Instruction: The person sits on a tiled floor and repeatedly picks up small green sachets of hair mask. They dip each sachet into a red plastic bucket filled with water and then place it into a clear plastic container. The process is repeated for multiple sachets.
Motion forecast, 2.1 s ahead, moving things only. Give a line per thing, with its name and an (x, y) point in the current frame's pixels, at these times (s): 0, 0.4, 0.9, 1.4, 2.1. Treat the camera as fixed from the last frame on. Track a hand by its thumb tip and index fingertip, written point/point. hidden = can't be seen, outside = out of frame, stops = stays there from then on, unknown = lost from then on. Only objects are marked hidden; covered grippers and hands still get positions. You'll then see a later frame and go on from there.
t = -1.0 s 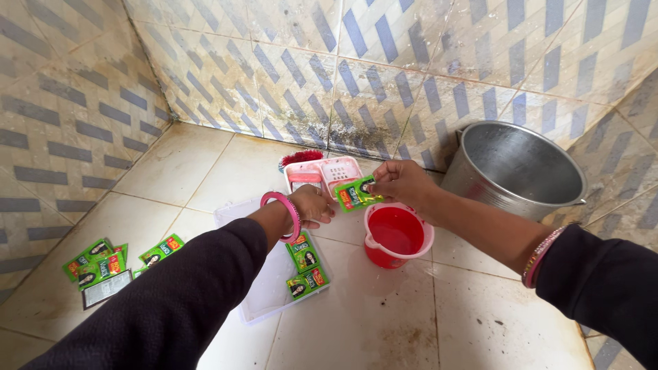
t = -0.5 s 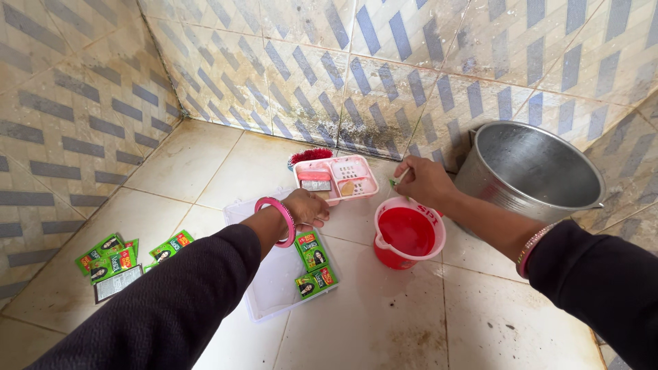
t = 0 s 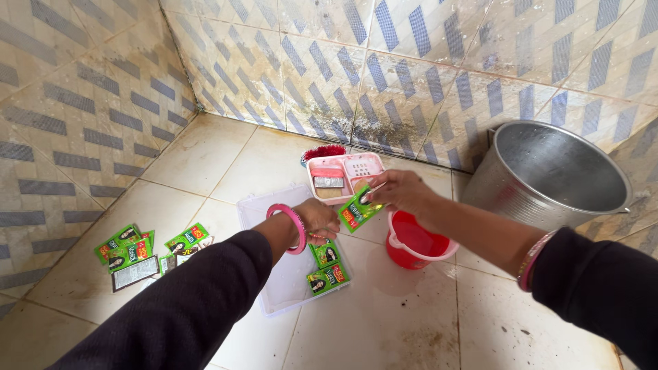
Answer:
green hair mask sachet: (359, 210) (336, 243) (327, 268) (325, 278) (324, 279)
left hand: (339, 226)/(341, 222) (316, 246)/(317, 246) (313, 269)/(310, 272) (297, 295)/(302, 290) (297, 296)/(303, 290)
right hand: (371, 198)/(373, 192) (345, 237)/(348, 232) (334, 262)/(335, 253) (334, 265)/(332, 256) (341, 274)/(329, 273)

